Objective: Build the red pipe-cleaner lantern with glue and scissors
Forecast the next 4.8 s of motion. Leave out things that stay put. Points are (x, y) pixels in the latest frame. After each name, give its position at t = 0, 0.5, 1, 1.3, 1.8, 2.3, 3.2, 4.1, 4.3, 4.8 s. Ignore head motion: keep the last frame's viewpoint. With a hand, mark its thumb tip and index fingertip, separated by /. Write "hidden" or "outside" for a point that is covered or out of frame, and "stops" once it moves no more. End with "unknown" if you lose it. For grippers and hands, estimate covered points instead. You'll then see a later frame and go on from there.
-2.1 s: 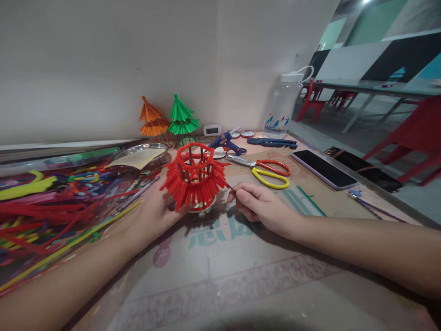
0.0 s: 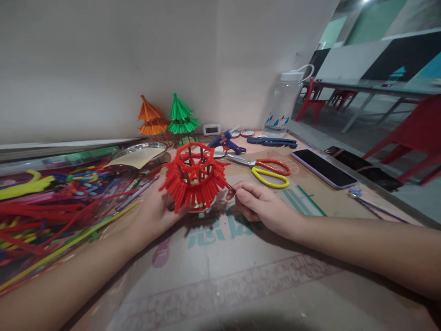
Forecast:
left hand: (191, 200)/(188, 193) (189, 198)/(188, 185) (190, 198)/(189, 187) (190, 198)/(190, 187) (191, 198)/(190, 185) (191, 199)/(189, 190) (188, 194)/(187, 180) (186, 196)/(185, 194) (187, 197)/(186, 194) (187, 198)/(189, 191)

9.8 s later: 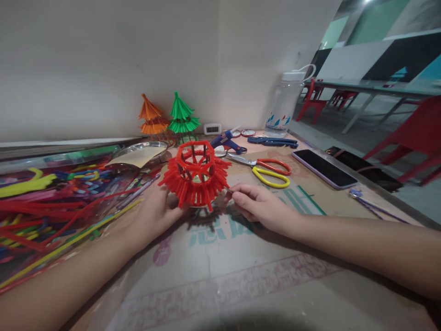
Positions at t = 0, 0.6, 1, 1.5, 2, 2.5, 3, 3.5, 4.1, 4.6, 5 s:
right hand: (227, 193)/(226, 205) (232, 187)/(229, 202) (231, 189)/(229, 203) (230, 190)/(228, 202) (231, 189)/(229, 202) (231, 189)/(232, 202) (231, 188)/(229, 202) (232, 189)/(229, 202) (230, 189)/(227, 200) (231, 187)/(229, 198) (232, 186)/(229, 199)

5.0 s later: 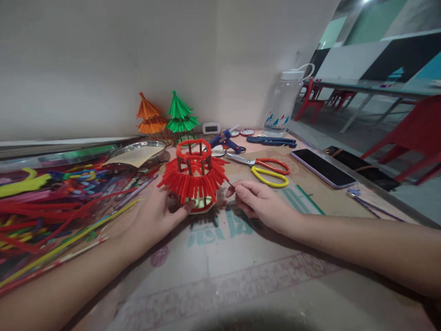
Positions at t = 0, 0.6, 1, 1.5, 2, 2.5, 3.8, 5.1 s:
left hand: (190, 199)/(190, 192) (191, 199)/(190, 193) (191, 199)/(189, 194) (192, 199)/(188, 197) (192, 199)/(189, 198) (192, 199)/(189, 197) (194, 198)/(191, 190) (185, 193)/(180, 181)

